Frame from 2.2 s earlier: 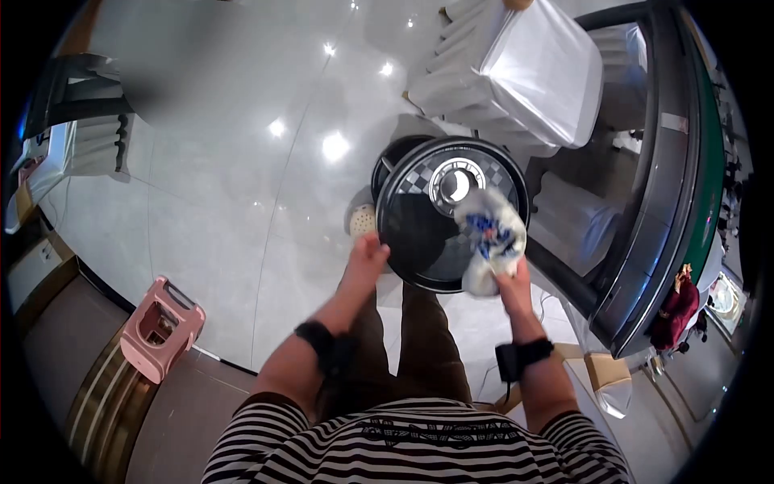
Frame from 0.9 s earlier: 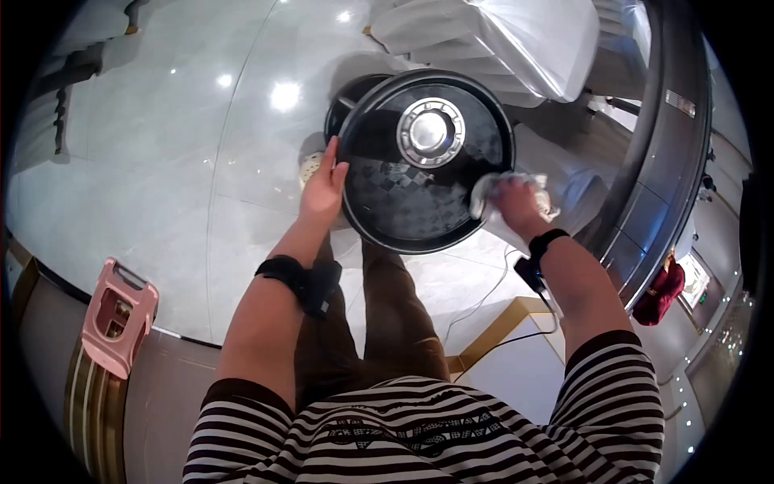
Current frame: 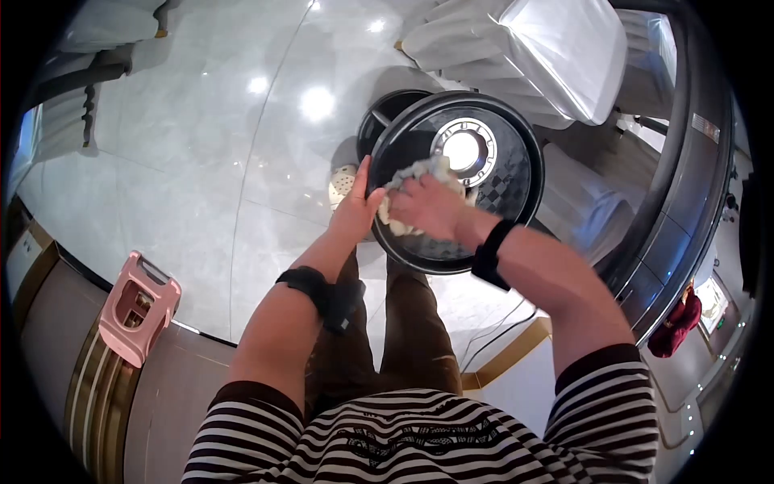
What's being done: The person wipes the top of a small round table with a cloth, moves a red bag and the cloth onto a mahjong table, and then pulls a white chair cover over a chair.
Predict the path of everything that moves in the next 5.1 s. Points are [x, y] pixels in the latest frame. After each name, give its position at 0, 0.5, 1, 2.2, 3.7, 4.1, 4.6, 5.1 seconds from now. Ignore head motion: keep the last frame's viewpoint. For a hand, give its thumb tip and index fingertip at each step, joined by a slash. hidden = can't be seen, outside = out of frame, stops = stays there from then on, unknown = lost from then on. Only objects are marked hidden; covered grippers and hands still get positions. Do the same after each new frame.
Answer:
white cloth with blue and orange stripes: [420, 191] [493, 146] [506, 147] [496, 242] [496, 158] [450, 258] [506, 192] [490, 149]
left hand: [377, 190]/[361, 156] [394, 190]/[373, 155] [400, 194]/[382, 156] [360, 228]/[335, 192] [372, 190]/[344, 165] [384, 185]/[360, 158] stops
right hand: [413, 220]/[394, 211] [512, 139]/[505, 118] [510, 162]/[510, 149] [514, 263]/[509, 225] [502, 168]/[509, 135] [446, 264]/[462, 241] [496, 197]/[531, 175] [493, 159]/[496, 117]

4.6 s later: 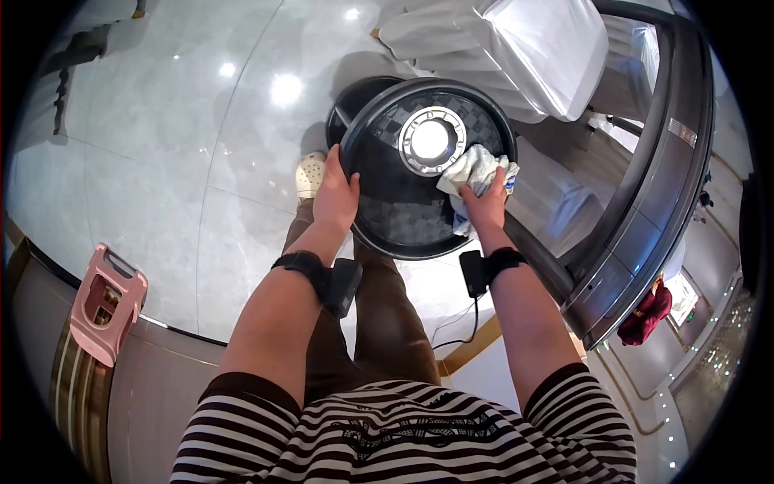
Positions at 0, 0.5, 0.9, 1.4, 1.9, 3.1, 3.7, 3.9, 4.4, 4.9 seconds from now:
white cloth with blue and orange stripes: [476, 181] [464, 139] [461, 132] [397, 150] [350, 165] [481, 228] [386, 245] [385, 245] [435, 268] [468, 242]
small round black table: [428, 168] [428, 166] [425, 165] [427, 165] [424, 168] [430, 172] [434, 170] [435, 171] [417, 194] [432, 195]
left hand: [354, 173]/[334, 144] [357, 176]/[335, 146] [357, 178]/[334, 147] [367, 190]/[335, 143] [363, 199]/[338, 161] [359, 190]/[342, 184] [366, 189]/[359, 187] [367, 190]/[358, 189] [369, 277]/[357, 271] [380, 158]/[355, 145]
right hand: [467, 186]/[502, 166] [466, 149]/[471, 108] [465, 123]/[477, 122] [387, 180]/[381, 167] [382, 187]/[352, 151] [490, 216]/[475, 219] [406, 236]/[387, 230] [403, 235]/[388, 230] [451, 263]/[445, 255] [478, 237]/[488, 237]

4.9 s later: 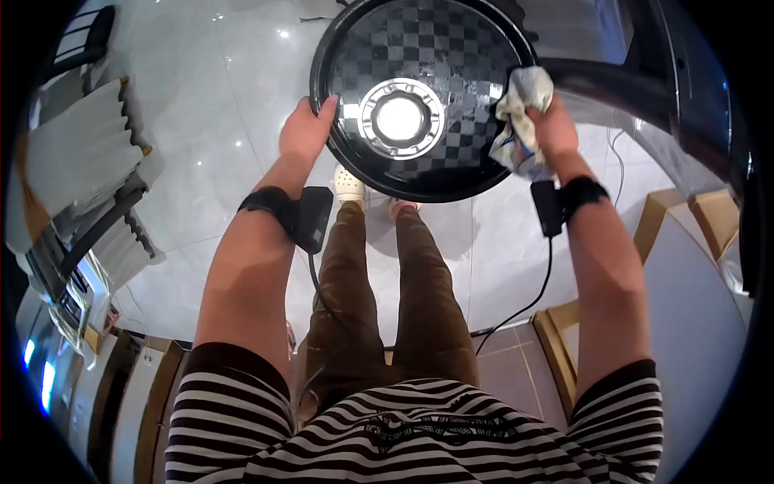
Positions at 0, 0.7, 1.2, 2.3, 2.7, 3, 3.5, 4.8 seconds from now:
white cloth with blue and orange stripes: [522, 121] [402, 211] [463, 198] [408, 169] [452, 121] [446, 115] [398, 148] [409, 159]
small round black table: [426, 94] [429, 115] [404, 102] [398, 102] [400, 101] [407, 100] [400, 97] [398, 108]
left hand: [333, 100]/[315, 108] [347, 131]/[333, 144] [330, 139]/[325, 156] [331, 140]/[324, 155] [331, 138]/[325, 153] [335, 139]/[326, 152] [344, 140]/[325, 142] [369, 199]/[374, 176]
right hand: [527, 108]/[544, 102] [425, 204]/[403, 197] [478, 211]/[510, 158] [415, 194]/[408, 165] [447, 121]/[456, 77] [411, 143]/[406, 106] [374, 169]/[388, 119] [402, 185]/[379, 159]

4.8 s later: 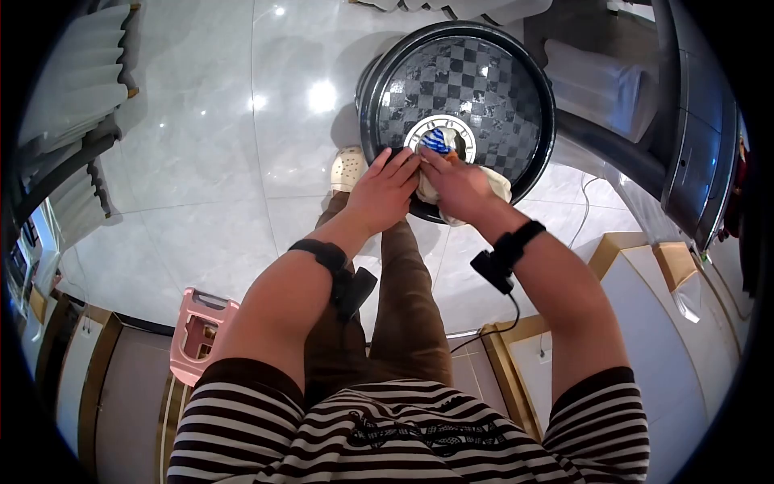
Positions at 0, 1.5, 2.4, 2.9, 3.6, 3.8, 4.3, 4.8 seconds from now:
white cloth with blue and orange stripes: [453, 169] [439, 170] [542, 161] [488, 205] [486, 163] [416, 147] [502, 119] [533, 72]
left hand: [407, 197]/[416, 176] [408, 204]/[412, 178] [406, 213]/[421, 172] [406, 214]/[423, 177] [406, 214]/[420, 175] [400, 218]/[410, 182] [409, 214]/[423, 172] [412, 212]/[426, 171]
right hand: [440, 191]/[424, 162] [433, 173]/[425, 141] [568, 165]/[568, 137] [475, 232]/[470, 204] [484, 192]/[496, 166] [435, 173]/[423, 141] [529, 111]/[534, 111] [545, 75]/[532, 46]

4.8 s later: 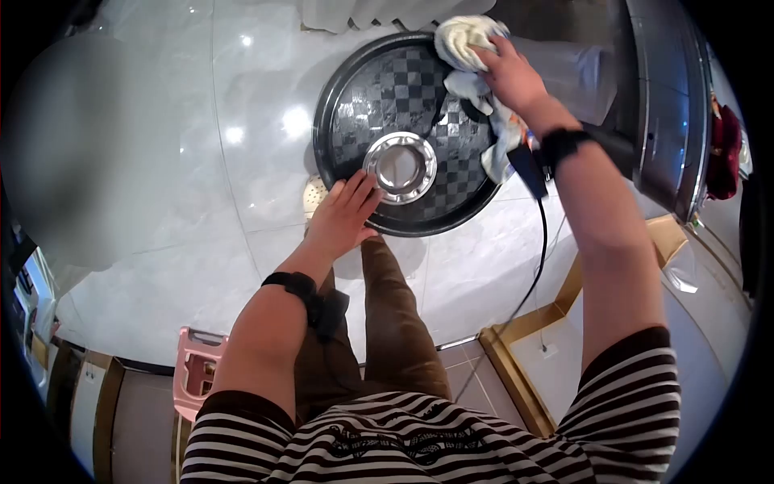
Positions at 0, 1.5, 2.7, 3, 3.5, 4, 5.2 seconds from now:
white cloth with blue and orange stripes: [478, 73] [480, 372] [515, 333] [514, 330] [538, 353] [629, 373] [740, 180]
small round black table: [417, 133] [431, 143] stops
left hand: [375, 233]/[381, 191] [347, 213]/[344, 171] [415, 237]/[421, 190] [349, 253]/[334, 211] [376, 241]/[363, 177] [624, 336]/[627, 301] unknown
right hand: [490, 73]/[472, 46] [496, 388]/[502, 376] [524, 348]/[528, 334] [522, 356]/[531, 340] [547, 372]/[558, 361] [632, 393]/[639, 376] [703, 301]/[710, 295]

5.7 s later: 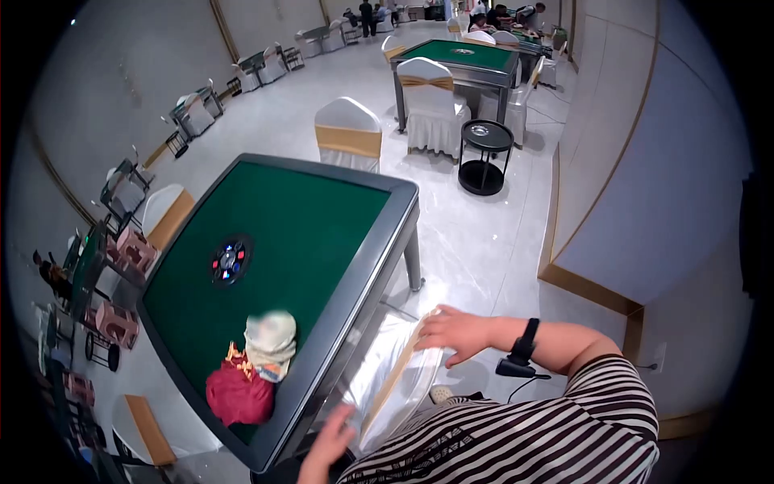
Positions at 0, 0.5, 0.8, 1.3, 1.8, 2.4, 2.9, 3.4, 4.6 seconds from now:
white covered chair with gold sash: [393, 375] [383, 375] [401, 369] [410, 383] [415, 380] [404, 384] stops
grey mahjong table drawer: [348, 351] [348, 351] [348, 351] [348, 351] [353, 336] [357, 338] [359, 335] [356, 334] outside
left hand: [354, 432]/[352, 410] [375, 435]/[369, 420] [389, 447]/[391, 429] [376, 462]/[358, 432] [354, 389]/[333, 365] [369, 393]/[356, 375] [344, 408]/[338, 403] [347, 382]/[333, 376] outside
right hand: [445, 362]/[416, 344] [444, 351]/[428, 352] [460, 346]/[444, 351] [461, 389]/[432, 374] [426, 368]/[422, 361] [424, 360]/[421, 356] [426, 362]/[423, 357] [427, 364]/[424, 359] [304, 474]/[307, 471]

